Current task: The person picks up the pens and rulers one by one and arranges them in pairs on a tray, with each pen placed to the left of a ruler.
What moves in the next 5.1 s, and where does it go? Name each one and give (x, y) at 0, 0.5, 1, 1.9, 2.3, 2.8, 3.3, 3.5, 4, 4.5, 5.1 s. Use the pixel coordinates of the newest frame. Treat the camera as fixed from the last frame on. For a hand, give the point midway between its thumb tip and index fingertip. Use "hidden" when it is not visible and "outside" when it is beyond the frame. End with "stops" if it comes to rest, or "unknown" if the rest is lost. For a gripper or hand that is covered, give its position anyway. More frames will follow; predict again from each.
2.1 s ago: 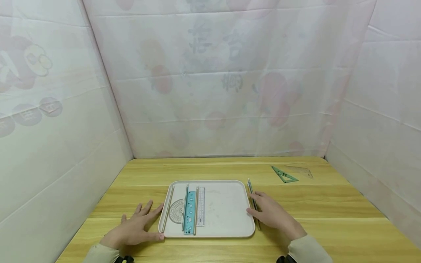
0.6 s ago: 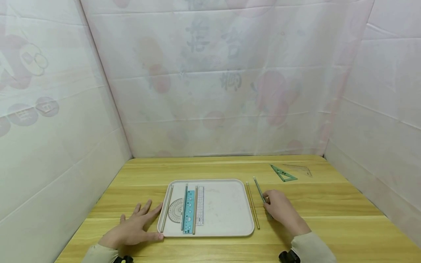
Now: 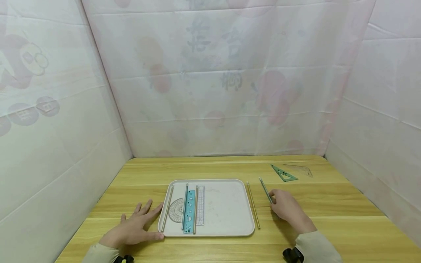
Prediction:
blue pencil: (269, 197) (269, 198) (270, 198) (265, 198) (261, 197) (255, 196) (245, 199) (241, 200) (230, 203) (217, 206) (206, 209)
right hand: (277, 202) (278, 202) (279, 203) (274, 197) (270, 196) (265, 195) (256, 196) (251, 197) (241, 199) (228, 203) (215, 206)

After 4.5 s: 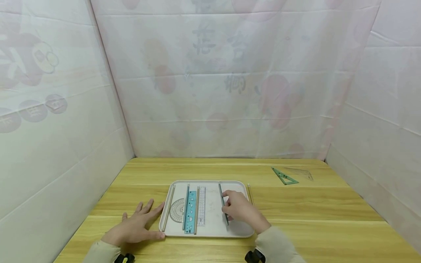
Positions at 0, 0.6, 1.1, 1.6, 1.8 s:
blue pencil: (223, 204) (212, 207) (209, 207) (207, 207) hidden
right hand: (229, 204) (216, 207) (214, 208) (211, 208) unknown

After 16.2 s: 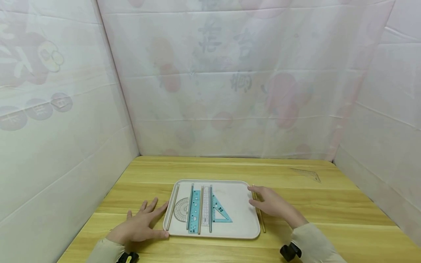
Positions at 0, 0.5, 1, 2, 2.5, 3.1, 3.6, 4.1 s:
yellow pencil: (260, 210) (260, 210) (260, 209) (263, 207) (267, 208) (275, 207) stops
right hand: (255, 197) (259, 198) (260, 201) (265, 201) (269, 202) (275, 202) stops

